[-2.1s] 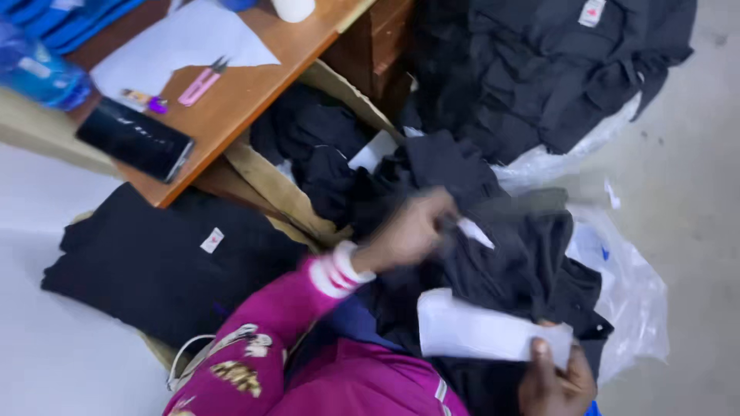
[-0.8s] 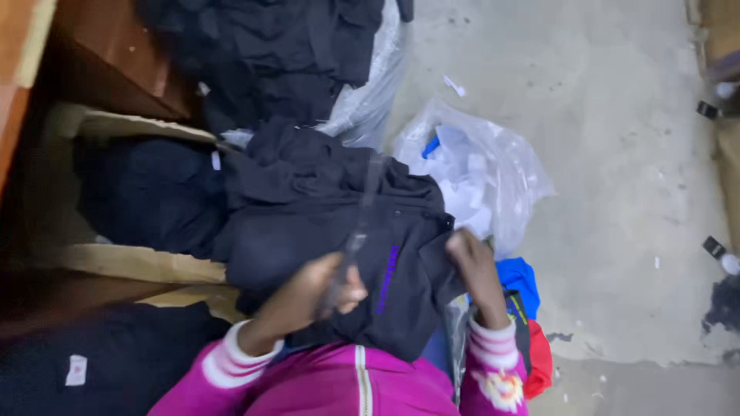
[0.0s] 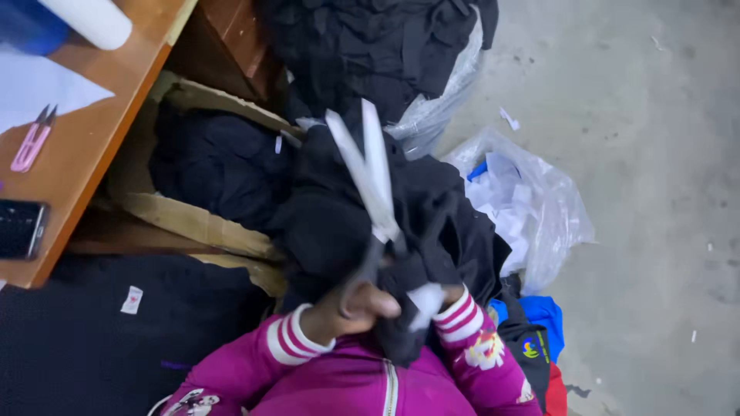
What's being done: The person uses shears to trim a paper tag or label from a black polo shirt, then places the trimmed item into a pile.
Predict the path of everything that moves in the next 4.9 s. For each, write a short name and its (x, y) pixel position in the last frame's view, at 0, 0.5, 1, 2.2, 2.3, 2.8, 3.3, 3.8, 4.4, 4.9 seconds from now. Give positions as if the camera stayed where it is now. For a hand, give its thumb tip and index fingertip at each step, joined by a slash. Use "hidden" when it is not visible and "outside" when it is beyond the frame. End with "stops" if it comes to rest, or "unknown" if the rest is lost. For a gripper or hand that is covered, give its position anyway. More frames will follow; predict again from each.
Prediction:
large black-handled shears: (379, 220) (321, 169) (347, 212) (328, 216) (331, 213) (452, 324) (360, 295) (325, 330) (377, 298) (397, 285)
black polo shirt with purple lettering: (387, 248) (387, 246) (360, 235) (368, 241) (372, 238) (356, 230) (369, 236) (368, 231) (375, 223) (364, 219)
white backing paper offcut: hidden (403, 206) (436, 236) (363, 225) (368, 222) (418, 241) (433, 262) (441, 253) (448, 287) (443, 295)
left hand: (391, 315)/(411, 300) (339, 211)/(320, 187) (377, 265)/(368, 247) (346, 277)/(339, 260) (340, 272)/(332, 256) (411, 334)/(411, 307) (360, 351)/(345, 343) (298, 383)/(282, 384) (351, 345)/(338, 341) (368, 329)/(362, 315)
right hand: (414, 288)/(395, 281) (430, 239)/(427, 238) (443, 214)/(436, 222) (388, 231)/(392, 197) (396, 229)/(400, 207) (446, 264)/(449, 270) (419, 278)/(413, 262) (422, 276)/(419, 252) (424, 299)/(424, 278) (418, 307)/(417, 290)

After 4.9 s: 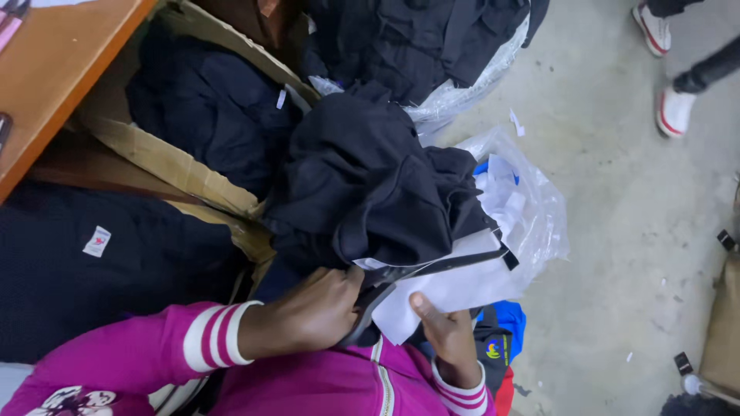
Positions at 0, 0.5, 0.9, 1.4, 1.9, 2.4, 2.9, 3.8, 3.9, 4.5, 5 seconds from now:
large black-handled shears: (399, 275) (447, 169) (469, 177) (400, 93) (363, 209) (323, 177) (387, 274) (399, 284) (402, 291) (424, 268) (382, 271)
black polo shirt with purple lettering: (370, 196) (388, 220) (412, 238) (423, 252) (395, 212) (399, 217) (377, 205) (385, 205) (388, 203) (378, 199) (382, 196)
white backing paper offcut: (445, 295) (537, 273) hidden hidden hidden hidden hidden hidden hidden hidden hidden
white backing paper strip: hidden (451, 221) (425, 233) (481, 187) (462, 237) (419, 197) (492, 214) (509, 212) (512, 211) (488, 222) (470, 262)
left hand: (362, 315)/(357, 299) (422, 221)/(402, 211) (469, 205)/(467, 191) (461, 170)/(444, 154) (403, 273)/(394, 261) (369, 237)/(362, 218) (376, 313)/(365, 309) (369, 321)/(364, 312) (372, 324)/(366, 314) (398, 305)/(394, 291) (330, 263)/(332, 259)
right hand: (418, 301)/(418, 283) (497, 284)/(487, 270) (525, 235)/(509, 248) (445, 271)/(450, 242) (534, 221)/(522, 221) (399, 247)/(407, 245) (496, 243)/(482, 248) (524, 251)/(516, 238) (523, 251)/(513, 234) (484, 269)/(488, 246) (473, 258)/(470, 242)

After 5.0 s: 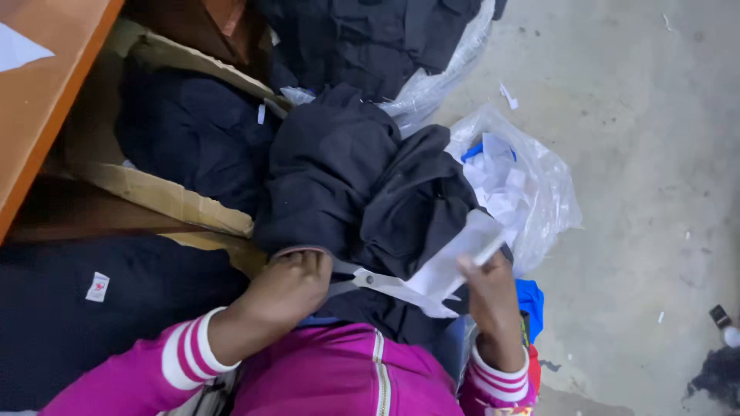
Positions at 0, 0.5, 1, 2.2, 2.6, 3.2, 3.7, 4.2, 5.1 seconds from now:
large black-handled shears: (370, 280) (370, 288) (388, 290) (433, 212) (219, 50) (260, 138) (397, 217) (379, 207) (420, 226)
black polo shirt with purple lettering: (364, 202) (375, 203) (376, 199) (364, 195) (273, 133) (199, 137) stops
black polo shirt with purple lettering: hidden hidden hidden hidden (399, 237) (399, 237) (403, 231) (389, 240) (364, 210)
white backing paper strip: (457, 260) (444, 288) (444, 299) (462, 273) (565, 262) hidden hidden hidden hidden
left hand: (317, 280)/(318, 275) (319, 319)/(318, 311) (357, 327)/(346, 314) (415, 256)/(396, 224) (196, 91)/(191, 88) (279, 181)/(261, 185) (407, 285)/(401, 262) (376, 311)/(407, 260) (414, 275)/(405, 260)
right hand: (458, 255)/(456, 238) (459, 277)/(477, 321) (451, 294)/(461, 287) (469, 262)/(461, 249) (572, 251)/(564, 262) (527, 219)/(506, 225) (400, 319)/(391, 282) (383, 261)/(370, 249) (489, 225)/(484, 210)

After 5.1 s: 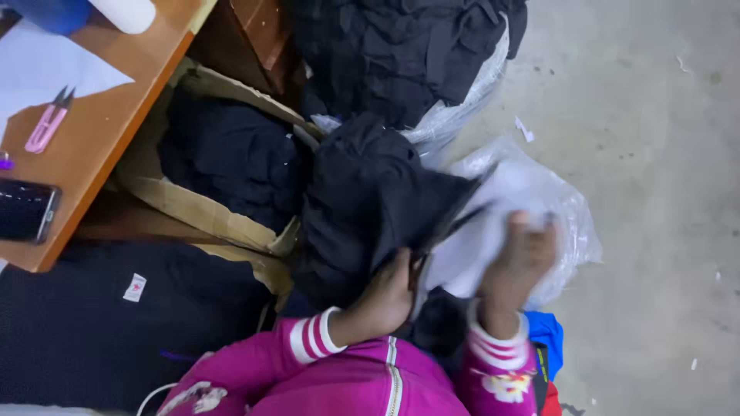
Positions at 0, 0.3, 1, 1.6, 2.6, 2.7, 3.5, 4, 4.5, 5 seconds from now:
large black-handled shears: (434, 240) (369, 206) (417, 221) (339, 337) (391, 261) (391, 257) (420, 177) (338, 127) (330, 220) (331, 216)
black polo shirt with purple lettering: (382, 225) (399, 230) (385, 242) (386, 241) (377, 230) (378, 229) (429, 249) (435, 243) (400, 242) (386, 236)
white backing paper offcut: (486, 225) (433, 251) (431, 250) (460, 226) (431, 248) (426, 248) (530, 230) hidden hidden hidden
white backing paper with purple lettering: hidden hidden hidden hidden hidden hidden (417, 242) (432, 205) (430, 249) (395, 227)
left hand: (427, 287)/(419, 272) (398, 259)/(389, 247) (414, 283)/(403, 272) (313, 382)/(300, 381) (387, 320)/(376, 332) (390, 312)/(374, 323) (425, 206)/(424, 191) (402, 178)/(390, 167) (390, 282)/(373, 297) (371, 267)/(367, 245)
right hand: (499, 244)/(495, 229) (477, 228)/(463, 220) (371, 324)/(402, 283) (455, 274)/(454, 254) (414, 296)/(426, 274) (413, 297)/(418, 277) (524, 244)/(510, 250) (551, 274)/(522, 283) (519, 249)/(506, 272) (432, 241)/(444, 226)

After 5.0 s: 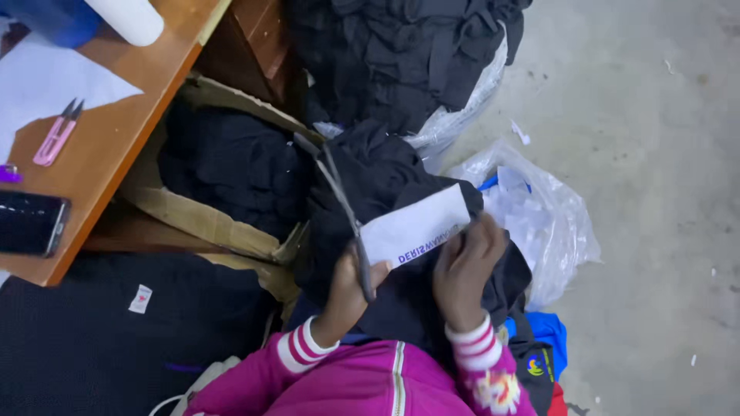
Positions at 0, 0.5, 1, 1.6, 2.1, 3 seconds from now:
large black-handled shears: (349, 217) (401, 268) (410, 288) (413, 282) (386, 297) (400, 297)
black polo shirt with purple lettering: (405, 237) (410, 229) (411, 232) (401, 225) (407, 223) (406, 218)
white backing paper with purple lettering: (414, 228) (465, 225) (479, 226) (479, 265) (464, 290) (463, 279)
left hand: (391, 268)/(385, 246) (405, 314)/(391, 304) (390, 333)/(382, 323) (366, 307)/(373, 299) (347, 326)/(344, 316) (368, 335)/(360, 329)
right hand: (451, 242)/(465, 227) (464, 259)/(455, 266) (480, 261)/(471, 254) (493, 285)/(481, 264) (491, 273)/(493, 256) (439, 299)/(443, 286)

